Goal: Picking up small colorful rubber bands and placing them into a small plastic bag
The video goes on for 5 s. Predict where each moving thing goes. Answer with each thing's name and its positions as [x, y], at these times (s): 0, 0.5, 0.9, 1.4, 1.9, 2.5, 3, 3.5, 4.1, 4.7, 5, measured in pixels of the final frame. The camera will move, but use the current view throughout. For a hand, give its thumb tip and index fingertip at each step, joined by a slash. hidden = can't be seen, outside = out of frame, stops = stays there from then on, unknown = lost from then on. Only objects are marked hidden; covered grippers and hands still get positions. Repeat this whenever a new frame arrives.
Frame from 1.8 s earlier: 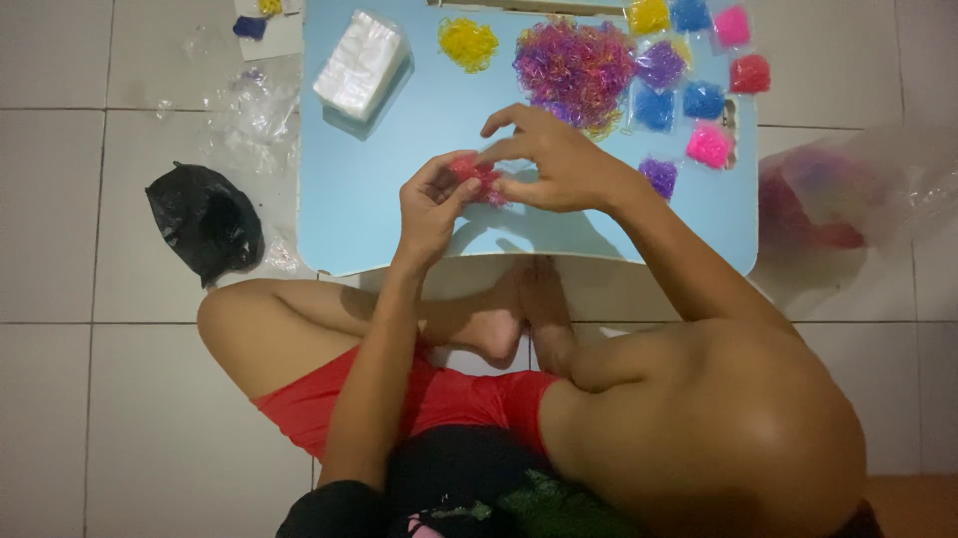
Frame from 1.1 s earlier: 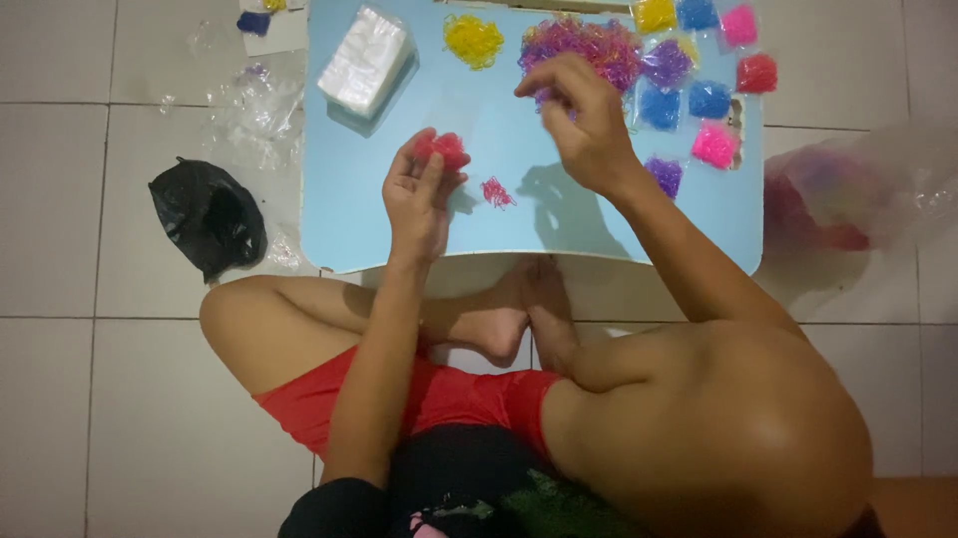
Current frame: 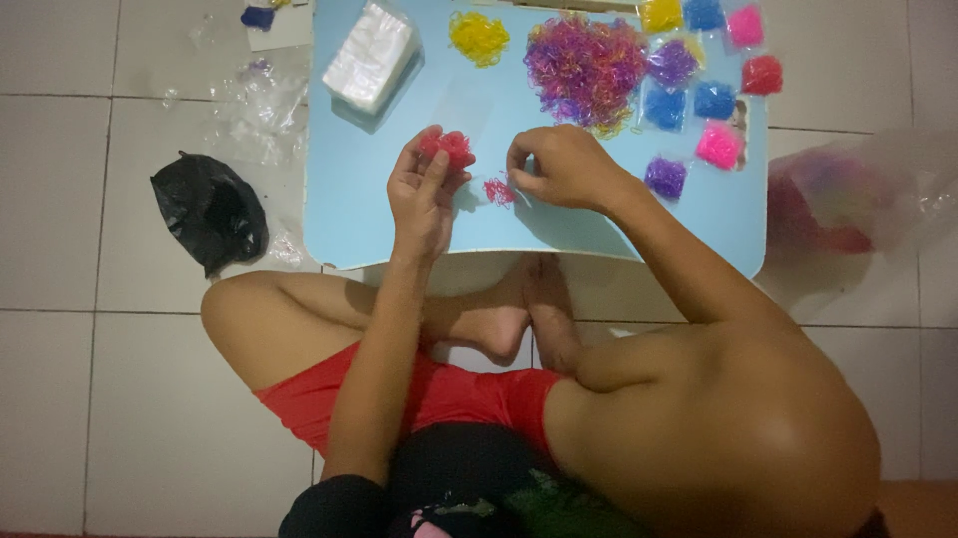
small clear plastic bag of red rubber bands: [451, 148] [451, 147] [452, 148] [453, 149] [479, 159] [480, 165] [480, 164] [479, 168] stops
left hand: [444, 153]/[435, 129] [445, 152]/[435, 128] [445, 153]/[435, 128] [447, 154]/[437, 128] [481, 170]/[475, 143] [482, 173]/[479, 148] [480, 171]/[475, 146] [484, 176]/[482, 151] stops
right hand: [511, 174]/[518, 171] [514, 183]/[517, 177] [519, 178]/[517, 176] [532, 181]/[518, 180] [540, 120]/[537, 118] [529, 173]/[503, 171] [530, 175]/[507, 168] [517, 189]/[483, 172] [510, 168]/[495, 150] [499, 196]/[476, 175] [497, 178]/[482, 171]

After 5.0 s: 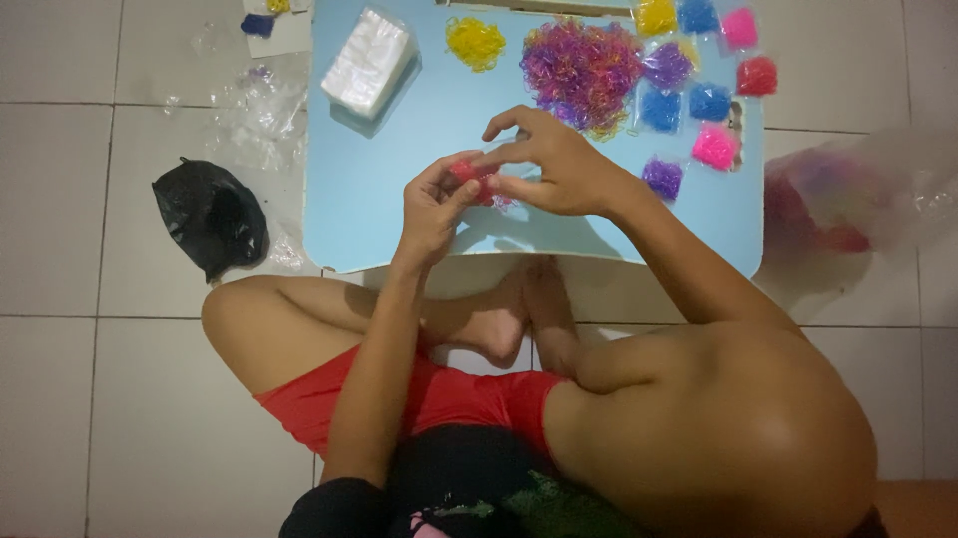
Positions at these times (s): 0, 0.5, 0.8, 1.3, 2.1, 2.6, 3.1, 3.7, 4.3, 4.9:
small clear plastic bag of red rubber bands: [473, 178] [472, 176] [474, 177] [472, 174] [472, 171] [470, 174] [473, 174] [468, 172] [455, 161] [456, 162]
left hand: [481, 182]/[477, 149] [478, 181]/[479, 155] [480, 181]/[475, 150] [476, 182]/[471, 151] [478, 180]/[473, 150] [485, 187]/[478, 151] [485, 185]/[478, 151] [479, 184]/[473, 151] [454, 166]/[447, 137] [457, 167]/[448, 137]
right hand: [493, 181]/[478, 175] [495, 167]/[490, 172] [491, 168]/[491, 173] [493, 167]/[496, 174] [506, 146]/[507, 141] [492, 170]/[481, 164] [500, 163]/[480, 158] [488, 154]/[485, 165] [506, 200]/[507, 189] [512, 174]/[506, 168]

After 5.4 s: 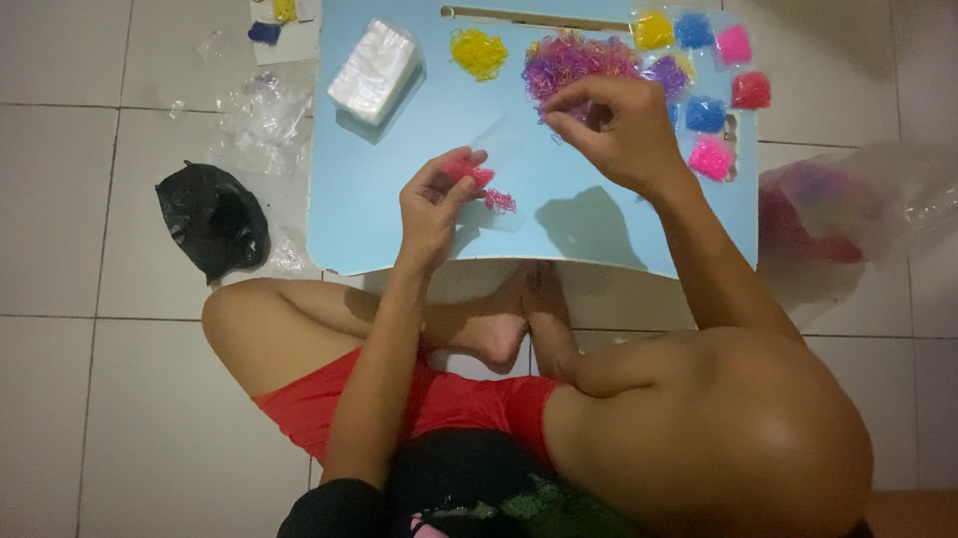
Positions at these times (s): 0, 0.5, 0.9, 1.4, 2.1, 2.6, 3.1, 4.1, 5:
left hand: [474, 178]/[469, 153] [479, 186]/[477, 161] [487, 191]/[482, 159] [485, 190]/[480, 156] [485, 191]/[479, 160] [483, 190]/[477, 158] [483, 191]/[476, 159] [452, 170]/[446, 146] [477, 181]/[474, 158]
right hand: [548, 118]/[549, 110] [542, 148]/[524, 146] [511, 193]/[490, 192] [500, 199]/[488, 202] [505, 195]/[513, 202] [505, 192]/[492, 192] [496, 191]/[474, 179] [523, 190]/[524, 187] [542, 137]/[542, 135]

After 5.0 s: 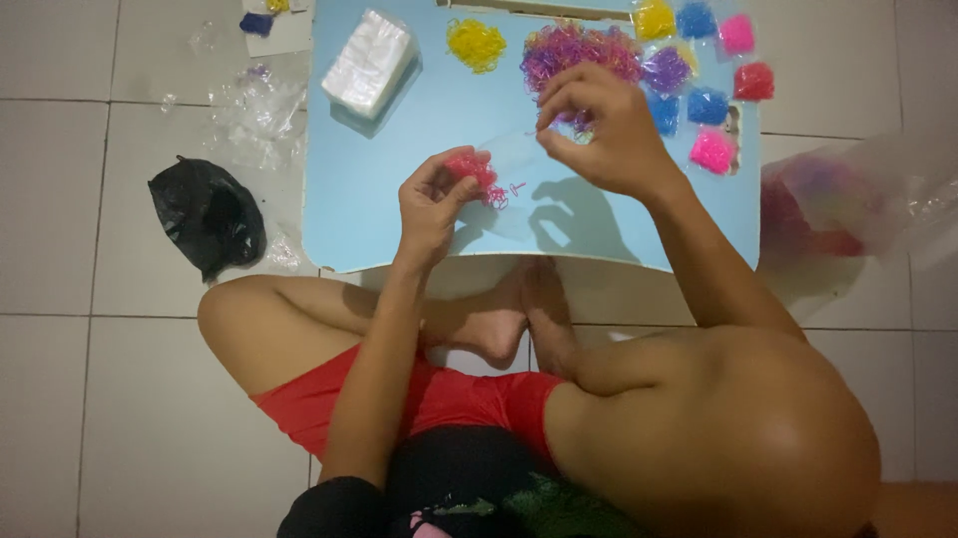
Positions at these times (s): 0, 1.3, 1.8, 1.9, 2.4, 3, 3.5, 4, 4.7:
small clear plastic bag of red rubber bands: [472, 169] [473, 173] [473, 174] [471, 172] [472, 172] [464, 167] [473, 174] [453, 159] [453, 157]
left hand: [475, 177]/[472, 153] [482, 183]/[474, 151] [482, 183]/[473, 153] [481, 182]/[471, 150] [476, 179]/[474, 156] [476, 179]/[467, 148] [482, 185]/[472, 152] [447, 164]/[439, 139] [454, 163]/[450, 140]
right hand: [542, 131]/[542, 129] [517, 187]/[500, 191] [510, 187]/[499, 190] [512, 186]/[499, 190] [509, 188]/[487, 176] [492, 185]/[484, 190] [499, 169]/[495, 184] [528, 190]/[528, 188] [530, 140]/[530, 138]

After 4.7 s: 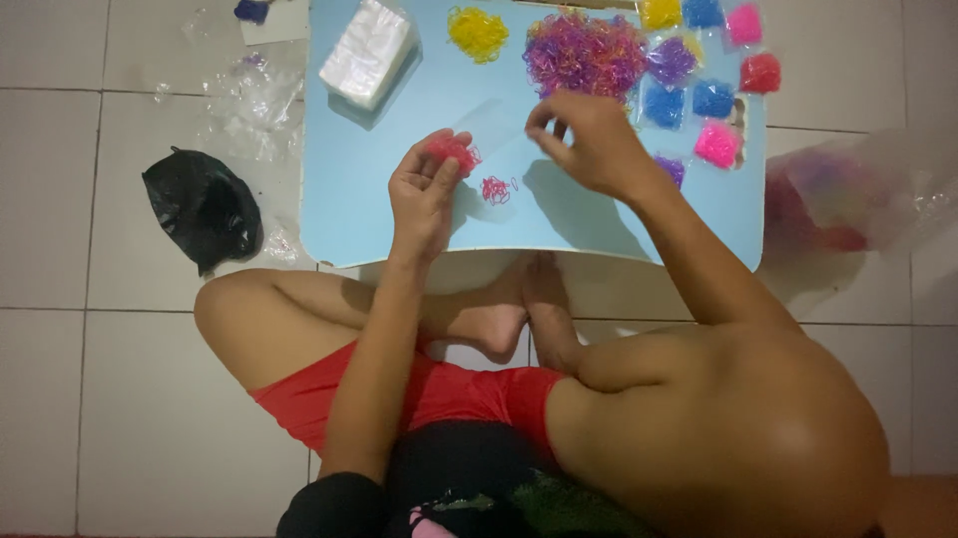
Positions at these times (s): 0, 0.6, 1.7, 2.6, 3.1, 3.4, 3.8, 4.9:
small clear plastic bag of red rubber bands: [454, 151] [465, 157] [467, 161] [467, 165] [451, 154] [453, 157] [458, 157] [478, 172]
left hand: [455, 158]/[450, 134] [470, 166]/[464, 143] [484, 177]/[473, 142] [482, 179]/[472, 146] [454, 159]/[444, 133] [457, 162]/[447, 134] [460, 163]/[451, 134] [492, 185]/[482, 147]
right hand: [533, 134]/[533, 132] [532, 119]/[523, 127] [505, 164]/[475, 171] [496, 164]/[485, 173] [527, 174]/[522, 167] [524, 187]/[521, 185] [528, 182]/[533, 176] [514, 171]/[496, 170]

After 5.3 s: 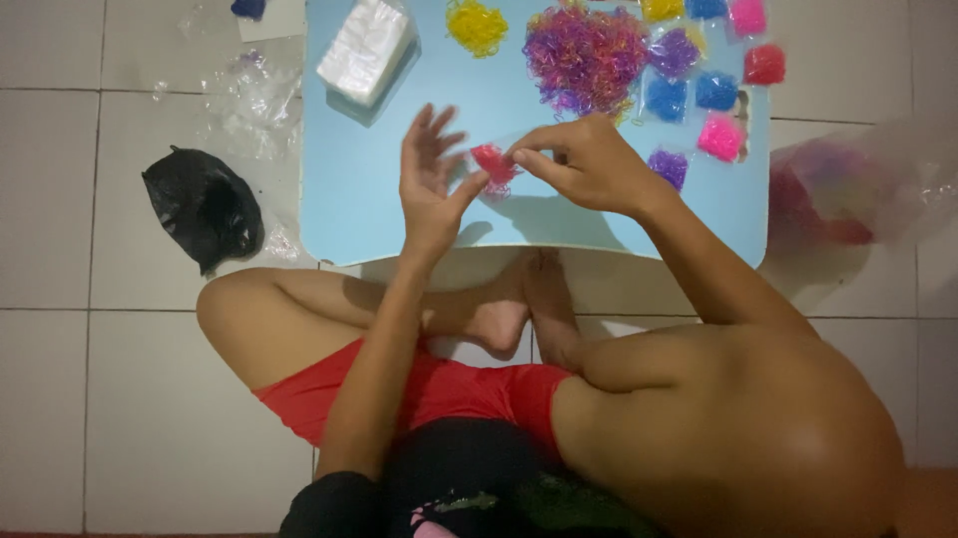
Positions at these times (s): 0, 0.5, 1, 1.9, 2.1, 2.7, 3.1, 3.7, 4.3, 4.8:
small clear plastic bag of red rubber bands: [493, 163] [490, 176] [486, 206] [479, 148] [477, 148] [479, 155] [457, 145] [436, 137] stops
small clump of loose red rubber bands: [495, 190] [495, 190] [495, 190] [495, 190] [495, 190] [495, 190] [495, 190] [497, 185] [501, 171] [502, 171]
right hand: [519, 150]/[502, 159] [510, 158]/[500, 177] [502, 195]/[494, 207] [498, 119]/[493, 117] [531, 125]/[518, 109] [516, 155]/[497, 150] [517, 89]/[500, 84] [507, 203]/[482, 186] [499, 159]/[494, 159] [499, 158]/[490, 153]

